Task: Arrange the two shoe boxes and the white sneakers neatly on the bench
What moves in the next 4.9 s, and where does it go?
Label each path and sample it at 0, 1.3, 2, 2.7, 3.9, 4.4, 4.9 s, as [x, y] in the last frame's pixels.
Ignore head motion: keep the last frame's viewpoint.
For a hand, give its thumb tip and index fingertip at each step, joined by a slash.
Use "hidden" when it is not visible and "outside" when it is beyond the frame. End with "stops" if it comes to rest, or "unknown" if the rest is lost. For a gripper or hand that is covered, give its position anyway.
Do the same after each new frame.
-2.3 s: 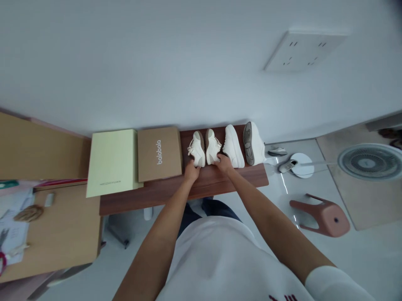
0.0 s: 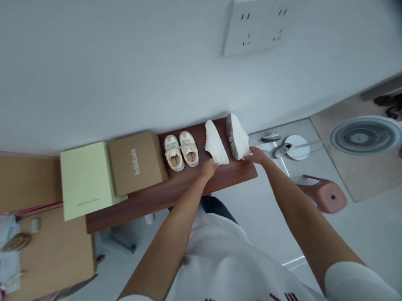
pale green shoe box: [87, 180] [87, 180] [87, 180] [87, 180] [87, 180] [93, 181] [86, 196]
large white sneaker: [237, 137] [229, 136] [228, 137] [227, 137] [228, 141] stops
left hand: [218, 166]/[214, 163] [217, 160]/[218, 159] [218, 160]/[218, 160] [222, 163]/[219, 156] [48, 217]/[57, 216] [77, 203]/[86, 197] [64, 221]/[85, 213]
right hand: [243, 160]/[247, 154] [232, 158]/[233, 158] [232, 158]/[232, 158] [229, 156]/[230, 151] [95, 236]/[96, 220] [93, 205]/[116, 186] [93, 224]/[109, 203]

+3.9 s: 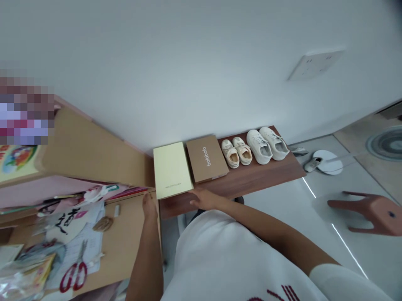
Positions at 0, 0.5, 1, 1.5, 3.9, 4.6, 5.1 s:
pale green shoe box: [172, 170] [173, 169] [168, 181] [164, 187] [167, 168] stops
left hand: [148, 192]/[151, 193] [161, 186]/[165, 183] [156, 197]/[165, 196] [152, 205]/[158, 208] [225, 177]/[219, 165] [237, 159]/[237, 161] [260, 166]/[255, 158]
right hand: [191, 204]/[187, 194] [179, 185]/[191, 174] [177, 201]/[184, 188] [180, 201]/[182, 189] unknown

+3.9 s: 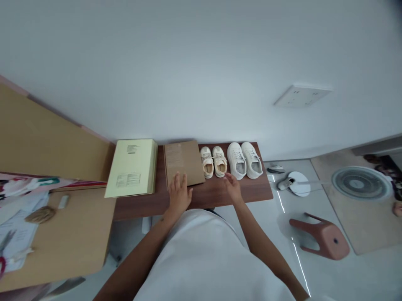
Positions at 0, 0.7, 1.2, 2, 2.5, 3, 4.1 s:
brown balabala shoe box: [184, 164] [176, 163] [176, 163] [176, 163] [176, 163] [176, 163] [182, 164]
small cream child's sneaker: [207, 162] [209, 162] [207, 168] [207, 168] [209, 168] hidden [212, 169]
small cream child's sneaker: [219, 161] [223, 161] [224, 162] [224, 162] [225, 162] [230, 164] [227, 167]
large white sneaker: [237, 161] [237, 161] [237, 161] [245, 160] stops
large white sneaker: [252, 160] [252, 160] [252, 160] [257, 163] [261, 164] stops
left hand: [192, 190]/[189, 175] [210, 172]/[211, 174] [232, 183]/[229, 174] [246, 177]/[246, 177] [214, 178]/[212, 178] unknown

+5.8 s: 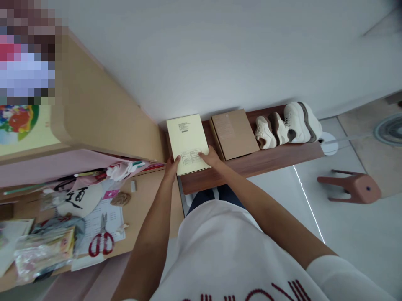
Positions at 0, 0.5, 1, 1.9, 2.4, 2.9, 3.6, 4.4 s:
pale green shoe box: [188, 144] [188, 144] [189, 147] [186, 145] [190, 148] [200, 145] [187, 145] [192, 147]
right hand: [198, 154]/[207, 145] [199, 153]/[206, 145] [202, 153]/[209, 146] [194, 163]/[197, 150] [198, 164]/[202, 151] [213, 159]/[214, 147] [203, 159]/[203, 150] [209, 159]/[206, 152]

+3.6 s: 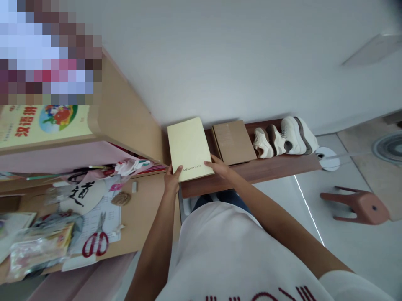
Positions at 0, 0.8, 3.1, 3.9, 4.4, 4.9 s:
left hand: [182, 165]/[177, 162] [187, 165]/[176, 161] [223, 148]/[221, 151] [239, 150]/[231, 147] [235, 150]/[231, 150] [229, 146]/[228, 150]
right hand: [203, 163]/[204, 155] [209, 164]/[207, 158] [246, 145]/[249, 142] unknown

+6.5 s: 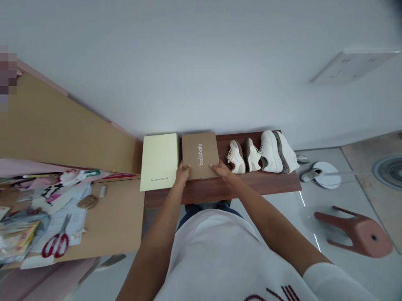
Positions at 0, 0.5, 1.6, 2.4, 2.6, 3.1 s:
small cream child's sneaker: [236, 157] [236, 157] [236, 156] [229, 150] stops
small cream child's sneaker: [252, 155] [252, 155] [251, 154] [243, 149] [242, 149] [245, 151]
left hand: [190, 165]/[185, 159] [198, 162]/[189, 154] [238, 172]/[235, 169] [234, 165]/[233, 165] [233, 165]/[232, 164] [261, 169]/[259, 161]
right hand: [208, 165]/[211, 159] [223, 162]/[226, 155] [251, 170]/[252, 166] [242, 164]/[241, 161] [242, 164]/[240, 162] [286, 162]/[285, 158]

